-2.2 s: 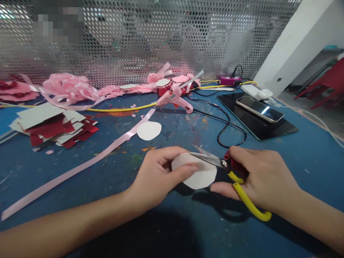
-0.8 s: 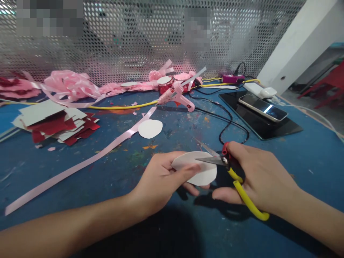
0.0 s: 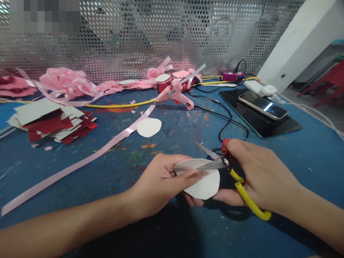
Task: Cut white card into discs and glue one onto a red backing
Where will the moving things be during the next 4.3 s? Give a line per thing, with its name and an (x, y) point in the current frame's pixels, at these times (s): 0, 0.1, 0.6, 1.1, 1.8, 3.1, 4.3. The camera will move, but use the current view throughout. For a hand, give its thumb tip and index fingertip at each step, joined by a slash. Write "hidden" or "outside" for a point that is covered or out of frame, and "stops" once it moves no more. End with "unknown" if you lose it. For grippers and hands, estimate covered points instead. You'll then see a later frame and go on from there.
scissors with yellow and red handles: (230, 168) (229, 169) (228, 167) (225, 170) (225, 173) (227, 167) (226, 168)
red and white card disc with gold lettering: (197, 178) (197, 180) (193, 174) (193, 176) (193, 177) (194, 170) (194, 168)
left hand: (208, 176)/(210, 185) (209, 178)/(210, 188) (205, 168)/(202, 166) (204, 166)/(192, 170) (201, 171)/(200, 173) (209, 175)/(212, 189) (210, 170)/(204, 166)
right hand: (213, 187)/(229, 163) (212, 189)/(228, 164) (213, 186)/(236, 171) (210, 191)/(228, 170) (209, 193)/(229, 170) (210, 190)/(233, 171) (208, 188)/(228, 168)

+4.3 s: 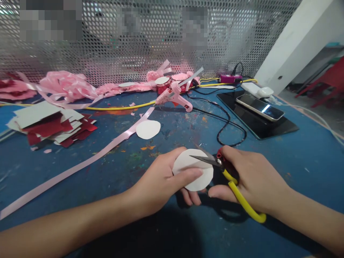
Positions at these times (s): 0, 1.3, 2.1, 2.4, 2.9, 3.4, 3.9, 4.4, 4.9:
scissors with yellow and red handles: (224, 169) (224, 170) (225, 168) (226, 168) (223, 171) (223, 173) (224, 171) (223, 174) (221, 182)
red and white card disc with gold lettering: (193, 170) (193, 177) (192, 174) (189, 173) (191, 177) (193, 178) (189, 177) (190, 181) (191, 195)
left hand: (208, 171)/(202, 168) (204, 179)/(204, 182) (199, 173)/(199, 181) (200, 168)/(204, 171) (202, 173)/(205, 184) (206, 177)/(201, 183) (202, 170)/(202, 175) (204, 174)/(201, 179) (204, 187)/(200, 199)
right hand: (206, 189)/(226, 169) (208, 193)/(227, 171) (207, 189)/(228, 170) (210, 192)/(233, 171) (206, 191)/(227, 173) (206, 200)/(221, 170) (208, 189)/(232, 176) (207, 195)/(230, 179) (204, 196)/(221, 178)

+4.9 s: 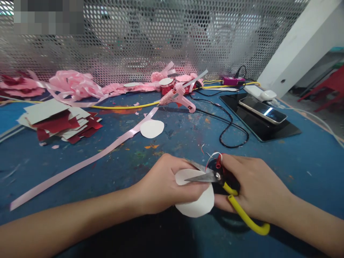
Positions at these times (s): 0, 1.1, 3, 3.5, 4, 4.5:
scissors with yellow and red handles: (223, 182) (228, 149) (240, 130) (222, 150) stops
red and white card disc with gold lettering: (195, 193) (163, 132) (163, 136) (161, 131) (143, 117) (152, 123)
pink hot glue gun: (178, 96) (178, 96) (178, 96) (178, 96) (182, 97) (199, 92)
left hand: (207, 185)/(203, 197) (165, 127)/(165, 118) unknown
right hand: (207, 194)/(224, 177) (216, 154)/(229, 144) (241, 137)/(247, 134) (194, 114)/(195, 107) (181, 107)/(183, 104) (191, 102)/(193, 105)

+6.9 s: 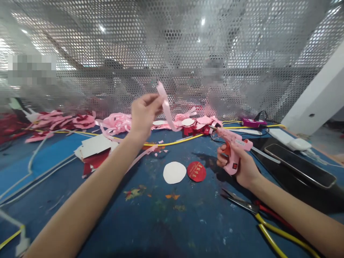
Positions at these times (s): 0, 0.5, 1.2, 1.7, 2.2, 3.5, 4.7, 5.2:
red and white card disc with gold lettering: (196, 172) (196, 172) (196, 153) (196, 144) (201, 146) (200, 145) (193, 137) (201, 145)
pink hot glue gun: (234, 145) (234, 146) (245, 140) (223, 154) (223, 154) (225, 152) (234, 141) (223, 152)
left hand: (166, 102)/(166, 103) (182, 147)/(178, 150) (198, 150)/(195, 146) (192, 146)/(190, 145) (195, 151)/(193, 150) (195, 150)/(192, 149) (189, 143)/(186, 142) (196, 150)/(192, 149)
right hand: (229, 145)/(224, 149) (230, 145)/(225, 149) (233, 144)/(232, 144) (218, 159)/(220, 157) (218, 157)/(226, 162) (218, 157)/(220, 159) (228, 146)/(225, 143) (218, 156)/(218, 154)

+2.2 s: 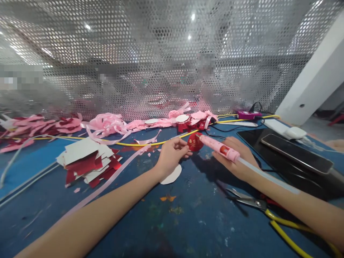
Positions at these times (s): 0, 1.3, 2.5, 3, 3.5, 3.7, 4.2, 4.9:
red and white card disc with gold lettering: (196, 142) (195, 141) (187, 133) (196, 141) (196, 143) (196, 142) (194, 140) (194, 140)
pink hot glue gun: (220, 148) (221, 146) (230, 135) (220, 146) (222, 144) (220, 147) (223, 144) (222, 143)
left hand: (190, 147)/(187, 147) (190, 147)/(187, 146) (183, 140)/(180, 139) (191, 147)/(187, 146) (191, 148)/(188, 148) (191, 148)/(188, 148) (190, 146)/(187, 146) (189, 146)/(186, 145)
right hand: (214, 153)/(223, 156) (214, 152)/(216, 155) (224, 140)/(221, 137) (215, 151)/(214, 150) (215, 151)/(213, 150) (214, 152)/(216, 154) (216, 150)/(216, 152) (215, 149)/(209, 144)

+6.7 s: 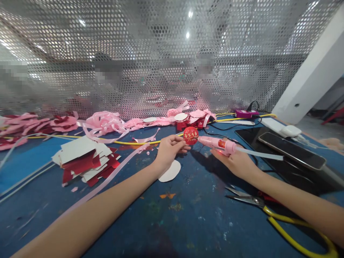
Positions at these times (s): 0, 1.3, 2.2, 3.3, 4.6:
red and white card disc with gold lettering: (191, 135) (197, 141) (190, 136) (191, 137) (204, 144)
pink hot glue gun: (218, 145) (215, 152) (214, 153) (217, 147) (216, 152)
left hand: (187, 142)/(184, 141) (190, 147)/(190, 147) (185, 142)/(183, 141) (185, 142)/(183, 142) (196, 149)/(193, 148)
right hand: (213, 151)/(214, 152) (210, 156)/(222, 160) (209, 158)/(221, 161) (214, 150)/(223, 156) (216, 146)/(216, 149)

